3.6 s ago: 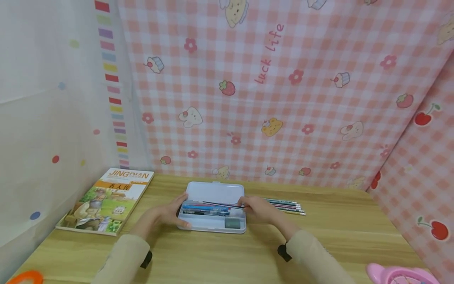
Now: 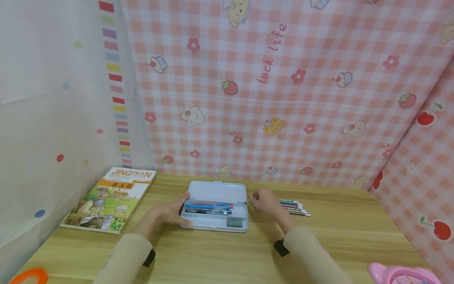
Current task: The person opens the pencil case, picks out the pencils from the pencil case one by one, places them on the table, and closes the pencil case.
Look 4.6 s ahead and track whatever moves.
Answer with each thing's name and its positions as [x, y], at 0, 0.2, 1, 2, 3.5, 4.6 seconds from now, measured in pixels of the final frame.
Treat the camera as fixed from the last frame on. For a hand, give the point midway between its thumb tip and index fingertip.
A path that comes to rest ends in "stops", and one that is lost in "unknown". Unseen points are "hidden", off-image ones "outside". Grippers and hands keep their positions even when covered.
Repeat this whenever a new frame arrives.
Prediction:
right hand: [249, 197] [244, 198] [244, 186] [246, 189] [246, 178] [244, 196]

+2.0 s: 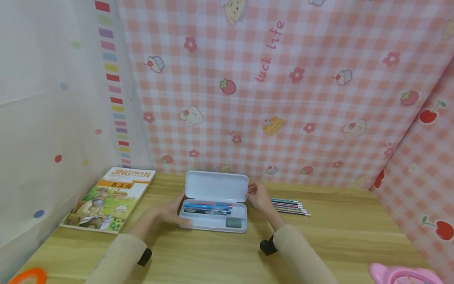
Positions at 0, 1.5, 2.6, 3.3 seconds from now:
left hand: [193, 201] [187, 183] [187, 185] [190, 202]
right hand: [245, 189] [245, 178] [243, 196] [240, 208]

